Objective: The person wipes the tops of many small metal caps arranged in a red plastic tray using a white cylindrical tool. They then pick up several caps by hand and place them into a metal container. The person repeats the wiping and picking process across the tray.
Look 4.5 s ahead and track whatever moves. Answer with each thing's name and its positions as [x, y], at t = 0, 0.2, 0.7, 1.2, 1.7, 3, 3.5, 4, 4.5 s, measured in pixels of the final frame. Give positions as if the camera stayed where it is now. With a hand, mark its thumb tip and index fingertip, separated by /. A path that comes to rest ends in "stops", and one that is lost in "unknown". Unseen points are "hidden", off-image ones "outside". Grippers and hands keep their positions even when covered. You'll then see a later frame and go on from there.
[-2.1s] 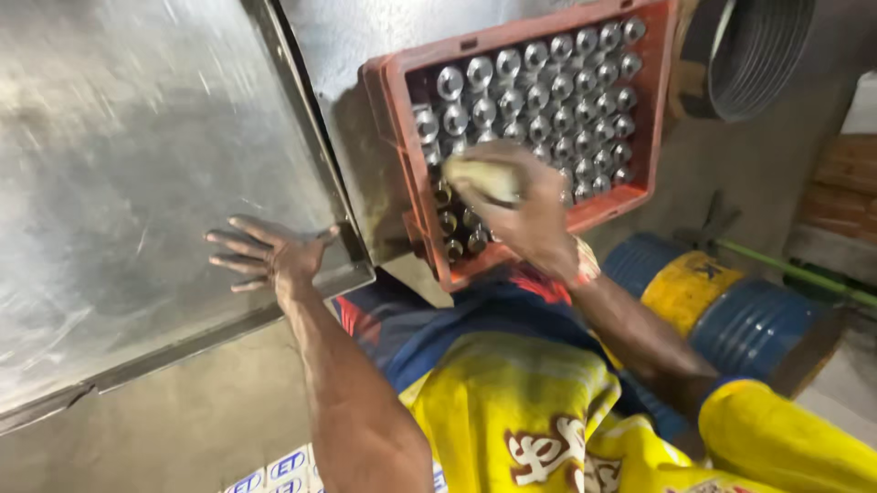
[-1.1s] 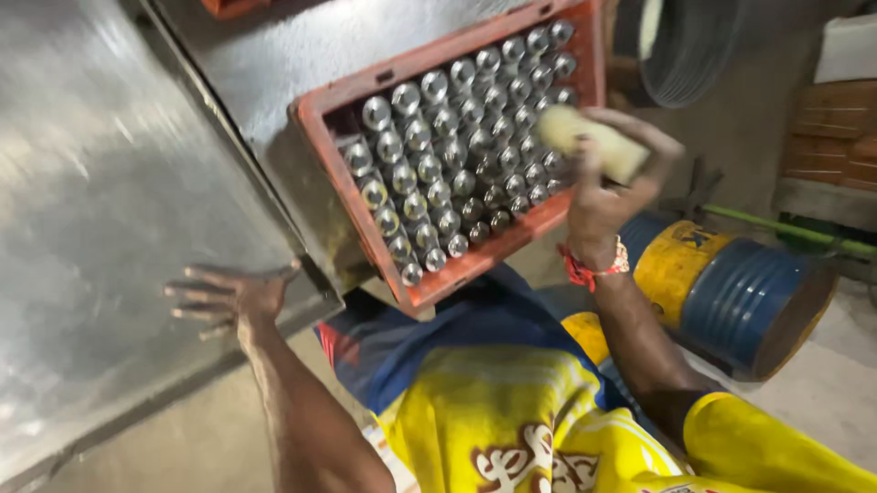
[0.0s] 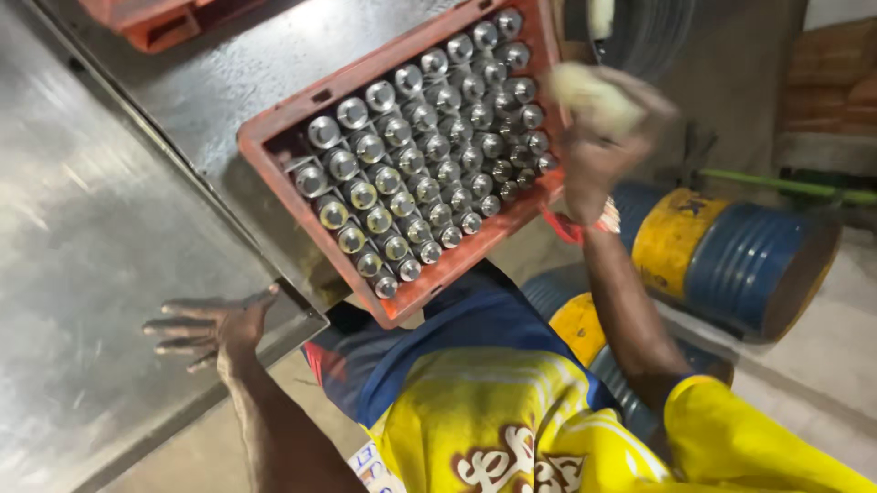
white cylindrical tool: [596, 100] [621, 78] [606, 97] [565, 121] [517, 158] [454, 245] [416, 266] [410, 288] [448, 250]
left hand: [274, 288]/[160, 313] [277, 286]/[166, 314] [283, 293]/[213, 300] [275, 287]/[159, 315] [280, 291]/[165, 315] [284, 288]/[170, 315] [280, 278]/[162, 308] [283, 278]/[168, 301] [282, 283]/[165, 309]
right hand: [585, 85]/[605, 76] [572, 71]/[588, 63] [581, 94]/[603, 81] [564, 111]/[587, 100] [533, 147]/[555, 128] [425, 251]/[432, 221] [377, 282]/[372, 255] [405, 299]/[409, 272] [442, 262]/[447, 232]

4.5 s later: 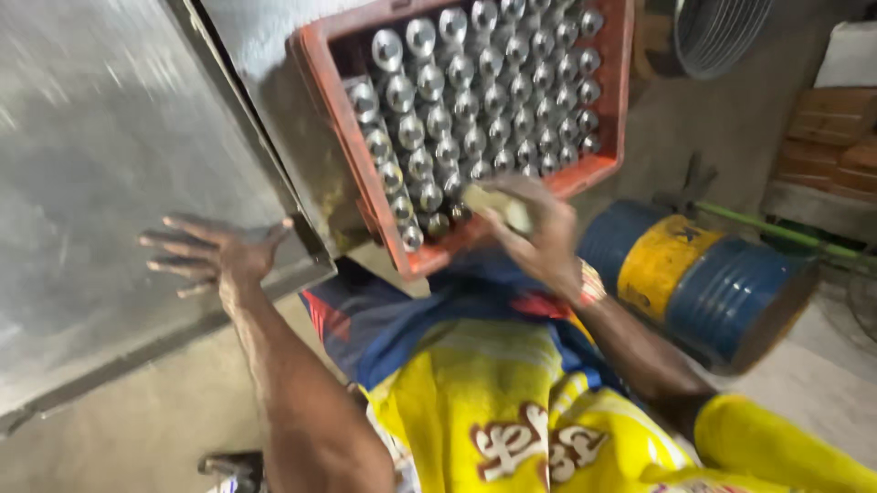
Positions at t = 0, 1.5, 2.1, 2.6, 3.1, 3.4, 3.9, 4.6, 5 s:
white cylindrical tool: [497, 207] [680, 147] [623, 129] [693, 140] [632, 156] [611, 169] [564, 194] [530, 206] [508, 249]
left hand: [292, 224]/[163, 226] [286, 233]/[162, 240] [284, 232]/[152, 235] [292, 223]/[243, 242] [292, 227]/[231, 231] [287, 228]/[150, 227] [288, 223]/[149, 220] [291, 222]/[152, 219] [291, 222]/[158, 218]
right hand: [487, 220]/[502, 185] [644, 145]/[671, 132] [627, 117]/[647, 106] [677, 134]/[707, 123] [634, 156]/[658, 140] [605, 169]/[630, 157] [572, 191]/[601, 174] [513, 211]/[528, 188] [478, 251]/[486, 233]

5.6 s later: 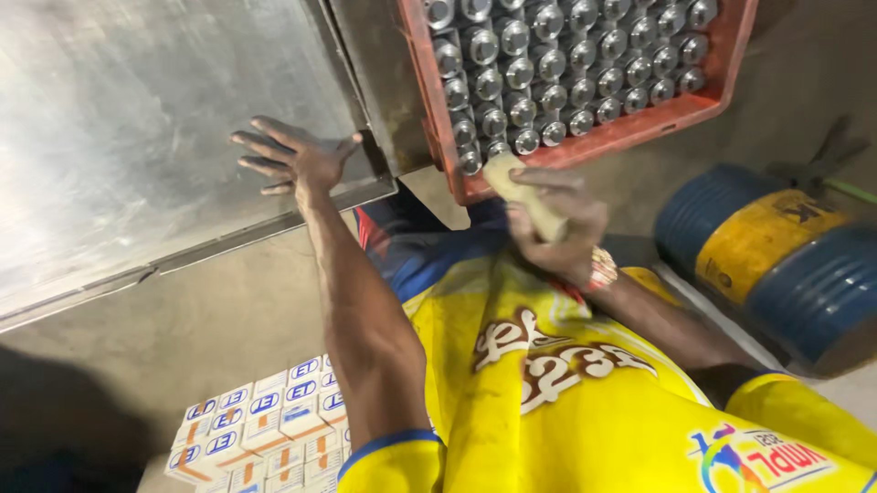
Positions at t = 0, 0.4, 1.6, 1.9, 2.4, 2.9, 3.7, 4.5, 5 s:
white cylindrical tool: [525, 196] [553, 178] outside hidden hidden hidden hidden hidden outside
red plastic tray of metal caps: [569, 68] [569, 68] outside outside [678, 21] stops
left hand: [364, 134]/[244, 118] [359, 138]/[245, 112] [485, 9]/outside [472, 18]/outside [470, 14]/outside outside outside outside outside
right hand: [492, 192]/[515, 175] [529, 184]/[542, 158] outside unknown

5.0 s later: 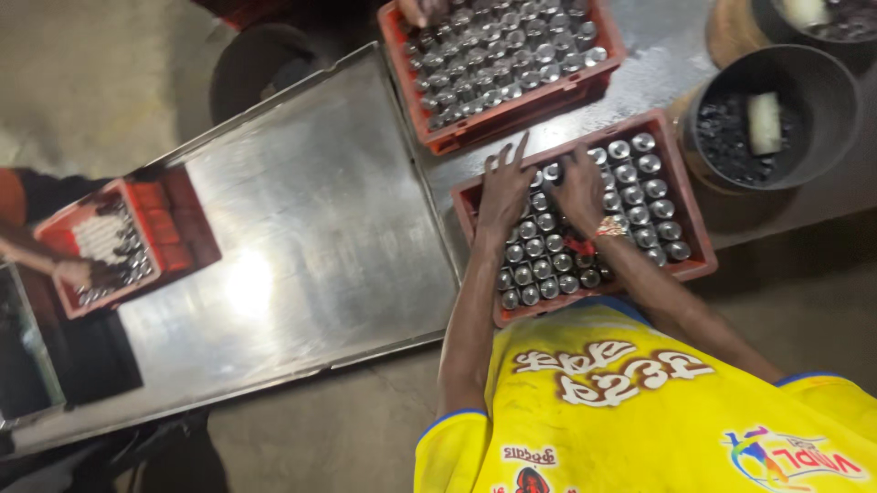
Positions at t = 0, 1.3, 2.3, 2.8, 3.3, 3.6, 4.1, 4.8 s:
red plastic tray of metal caps: [582, 219] [582, 219] [582, 219] [582, 219] [582, 219] [582, 219] [564, 220] [524, 244]
left hand: [525, 176]/[532, 170] [536, 167]/[545, 150] [531, 169]/[545, 163] [530, 179]/[524, 156] [529, 173]/[517, 150] [512, 183]/[497, 165] [482, 240]/[474, 252] [440, 263]/[435, 270]

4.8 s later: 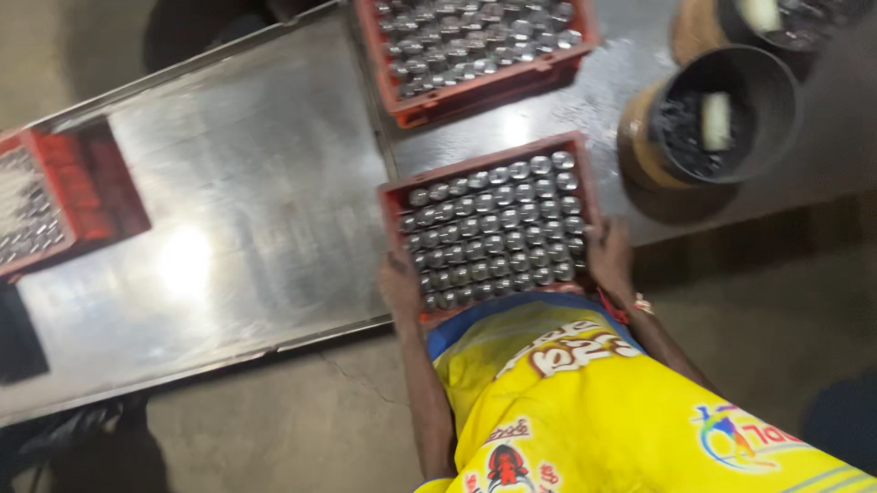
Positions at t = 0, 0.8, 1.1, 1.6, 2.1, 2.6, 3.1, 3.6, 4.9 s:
shiny metal cap tube: hidden hidden hidden hidden [521, 177] [560, 168] hidden hidden hidden
left hand: [406, 245]/[398, 253] [479, 183]/[505, 162] [490, 177]/[508, 166] [485, 192]/[474, 167] [498, 187]/[489, 153] [499, 184]/[492, 158] [502, 183]/[478, 166] [509, 180]/[495, 166] [424, 228]/[396, 216]
right hand: [588, 223]/[597, 222] [511, 184]/[518, 143] [500, 179]/[521, 152] [507, 180]/[528, 152] [511, 180]/[524, 151] [552, 172]/[559, 145] [604, 163]/[605, 141] [550, 171]/[552, 141] [548, 165]/[566, 145]

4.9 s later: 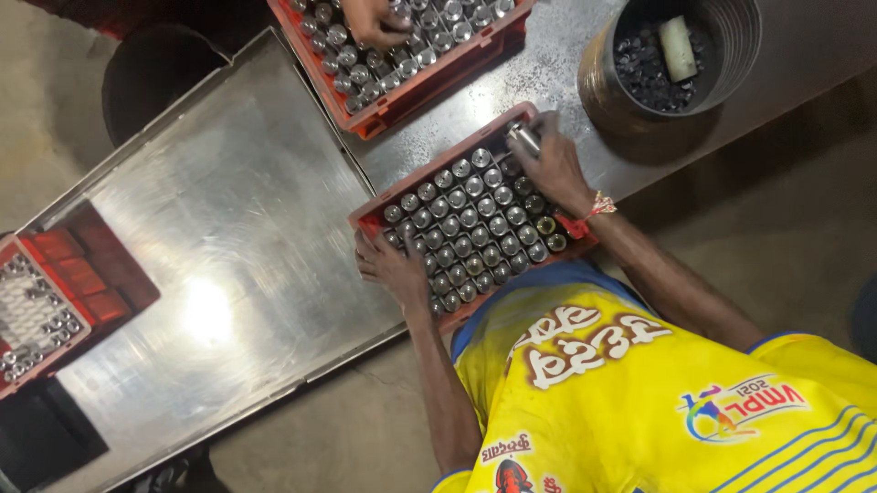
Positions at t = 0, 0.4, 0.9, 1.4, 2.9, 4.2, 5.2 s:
shiny metal cap tube: [525, 140] [508, 157] hidden hidden hidden hidden hidden
shiny metal cap tube: hidden hidden [360, 268] [401, 236] hidden hidden hidden
left hand: [407, 233]/[377, 228] [402, 246]/[378, 231] [367, 259]/[352, 243] [385, 251]/[381, 235] [426, 236]/[416, 220] [450, 210]/[433, 192] [490, 174]/[499, 160]
right hand: [511, 140]/[524, 114] [486, 156]/[491, 144] [393, 236]/[392, 215] [399, 237]/[401, 212] [449, 224]/[439, 198] [487, 209]/[480, 178] [513, 184]/[523, 157]

